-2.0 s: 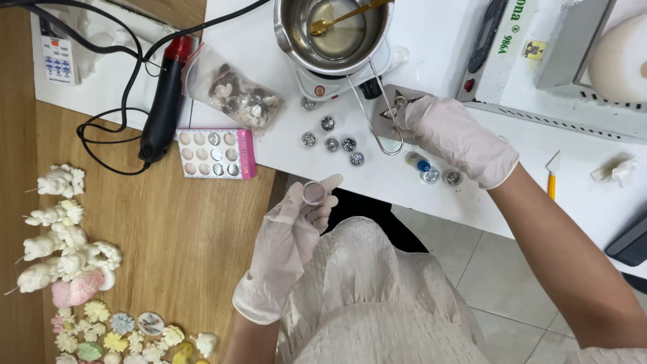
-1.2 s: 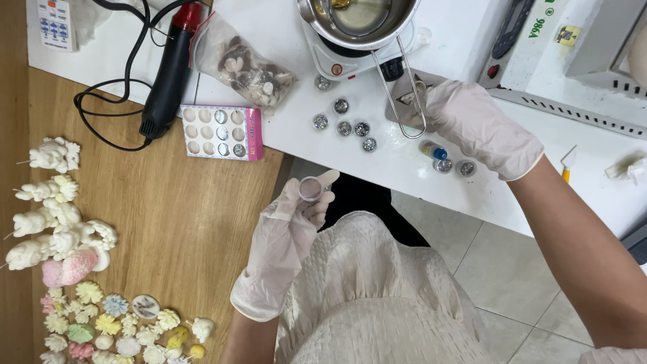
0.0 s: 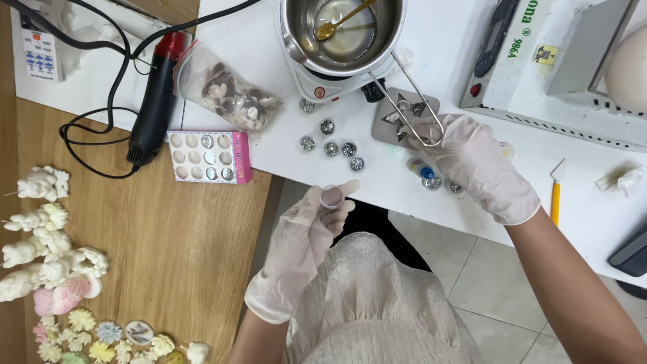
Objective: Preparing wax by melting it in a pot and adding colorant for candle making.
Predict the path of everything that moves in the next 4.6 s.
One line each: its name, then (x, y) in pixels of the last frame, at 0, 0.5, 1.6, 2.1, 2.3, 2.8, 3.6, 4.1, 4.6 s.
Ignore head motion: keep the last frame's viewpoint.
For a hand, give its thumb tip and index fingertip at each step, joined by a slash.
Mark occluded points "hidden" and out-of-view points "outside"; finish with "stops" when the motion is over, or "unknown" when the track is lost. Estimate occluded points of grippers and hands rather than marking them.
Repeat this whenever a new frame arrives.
small clear round lid: (332, 196) (346, 151) hidden (397, 159) (396, 156) (396, 156) (396, 156) (396, 156) hidden
curved metal tweezers: hidden hidden (489, 236) (510, 246) (518, 248) (560, 213) (523, 168) (502, 172) (502, 172)
left hand: (312, 191)/(340, 194) (329, 145)/(360, 141) (402, 162)/(394, 158) (399, 152)/(395, 136) (382, 148)/(380, 130) (400, 73)/(430, 81) (345, 108)/(364, 113) (312, 189)/(304, 174) (306, 162)/(279, 132)
right hand: (410, 151)/(408, 137) (427, 155)/(437, 148) (478, 226)/(487, 220) (520, 223)/(525, 213) (537, 233)/(536, 231) (565, 218)/(543, 206) (527, 169)/(532, 177) (442, 203)/(446, 186) (385, 165)/(382, 142)

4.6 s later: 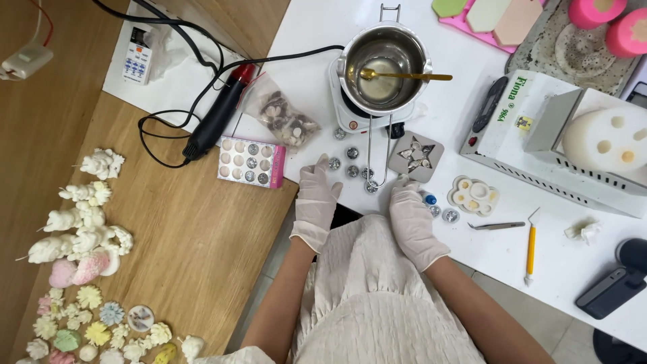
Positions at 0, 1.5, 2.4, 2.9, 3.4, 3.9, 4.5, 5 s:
small clear round lid: hidden hidden hidden outside outside (646, 232) (646, 271) hidden
small jar of silver glitter: (371, 186) (376, 184) (464, 205) (585, 229) (599, 221) (592, 207) (576, 233) hidden
left hand: (339, 186)/(321, 156) (367, 197)/(362, 177) (424, 218)/(436, 208) outside outside outside outside (366, 278)/(385, 268)
right hand: (408, 198)/(407, 178) (366, 187)/(367, 182) (472, 237)/(488, 212) outside/(637, 263) outside outside outside (478, 249)/(471, 227)

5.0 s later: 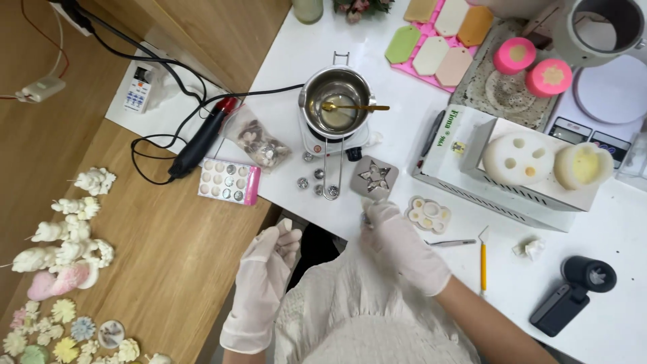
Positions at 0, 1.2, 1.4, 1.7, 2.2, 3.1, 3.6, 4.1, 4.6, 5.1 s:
small dye bottle with blue label: hidden (320, 190) (323, 180) (323, 151) (302, 119) (262, 119) (271, 109) (276, 107) (279, 107) (289, 100)
small blue bottle cap: hidden (319, 184) (320, 158) (287, 123) (249, 85) (376, 137) (384, 133) (380, 123) stops
long gold spoon: (356, 107) (356, 107) (356, 107) (356, 107) (356, 107) (356, 107) (356, 107) (356, 107) (356, 107) (343, 99)
left hand: (270, 231)/(287, 227) (318, 215)/(309, 150) (320, 190)/(321, 155) (318, 173)/(325, 132) (302, 137)/(304, 112) (256, 119)/(265, 111) (266, 111)/(274, 100) (271, 110)/(278, 100) (275, 109)/(280, 99) (288, 106)/(289, 88)
right hand: (369, 222)/(362, 204) (320, 194)/(334, 183) (324, 172)/(334, 166) (315, 157)/(309, 118) (301, 118)/(289, 83) (378, 141)/(377, 134) (388, 136)/(392, 134) (383, 133)/(390, 126) (383, 131)/(398, 121) (362, 87)/(365, 96)

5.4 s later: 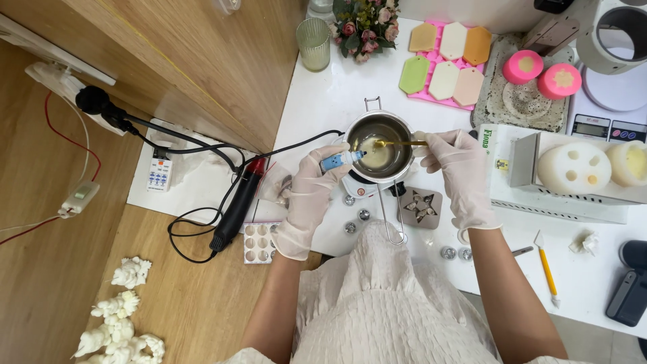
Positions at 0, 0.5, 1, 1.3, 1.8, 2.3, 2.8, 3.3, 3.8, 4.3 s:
small dye bottle with blue label: (341, 160) (347, 142) (359, 129) (363, 127) (363, 128) (363, 131) (361, 130) (359, 131) (357, 131) (363, 127)
long gold spoon: (410, 144) (415, 141) (420, 143) (420, 143) (423, 143) (429, 135) stops
left hand: (349, 170)/(343, 151) (351, 152)/(348, 127) (361, 136)/(360, 118) (363, 137)/(364, 117) (364, 138)/(364, 118) (363, 141)/(366, 119) (362, 142)/(363, 118) (363, 141)/(362, 121) (360, 141)/(358, 116) (364, 135)/(366, 118)
right hand: (428, 134)/(431, 143) (441, 137)/(439, 143) (442, 139)/(439, 146) (443, 139)/(442, 146) (457, 135)/(453, 141) (481, 128)/(471, 129) (488, 127)/(480, 127) (492, 127)/(484, 128) stops

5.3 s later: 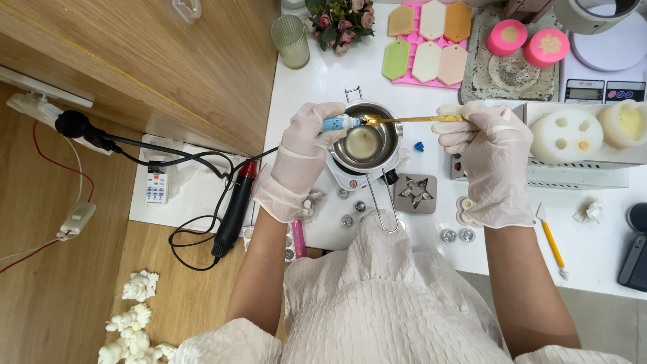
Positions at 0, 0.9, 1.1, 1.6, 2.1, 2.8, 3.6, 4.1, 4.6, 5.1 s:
small dye bottle with blue label: (340, 123) (275, 156) (256, 165) (254, 169) (257, 174) (269, 172) (275, 171) stops
long gold spoon: (413, 119) (382, 134) (376, 135) (384, 135) (390, 135) (388, 133) (385, 135) (380, 138) stops
left hand: (344, 131)/(341, 112) (275, 160)/(285, 149) (258, 172)/(269, 156) (264, 172)/(266, 158) (273, 174)/(263, 163) (284, 177)/(269, 167) (287, 176)/(276, 163) (293, 177)/(286, 164) stops
right hand: (475, 106)/(468, 108) (409, 115)/(407, 123) (406, 114)/(406, 121) (409, 113)/(413, 120) (412, 111)/(413, 119) (409, 113)/(411, 121) (403, 116)/(406, 126) (398, 117)/(401, 127) (392, 119)/(395, 129) (398, 118)/(401, 127)

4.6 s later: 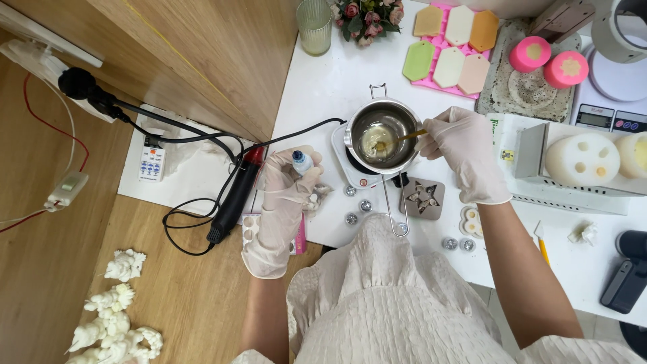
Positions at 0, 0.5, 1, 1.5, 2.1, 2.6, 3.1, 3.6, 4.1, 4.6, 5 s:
small dye bottle with blue label: (302, 162) (305, 160) (306, 160) (309, 161) (312, 161) (307, 163) (311, 162) stops
long gold spoon: (406, 138) (407, 138) (402, 140) (403, 134) (409, 146) (414, 134) (410, 133) (408, 143) (419, 132) (408, 140) (409, 143)
right hand: (426, 122)/(427, 133) (432, 122)/(433, 131) (425, 125)/(426, 135) (425, 122)/(427, 131) (433, 128)/(432, 139) (433, 124)/(433, 133) (435, 122)/(433, 132) (430, 130)/(431, 142) (440, 126)/(438, 135) (429, 130)/(428, 141) (432, 130)/(431, 142)

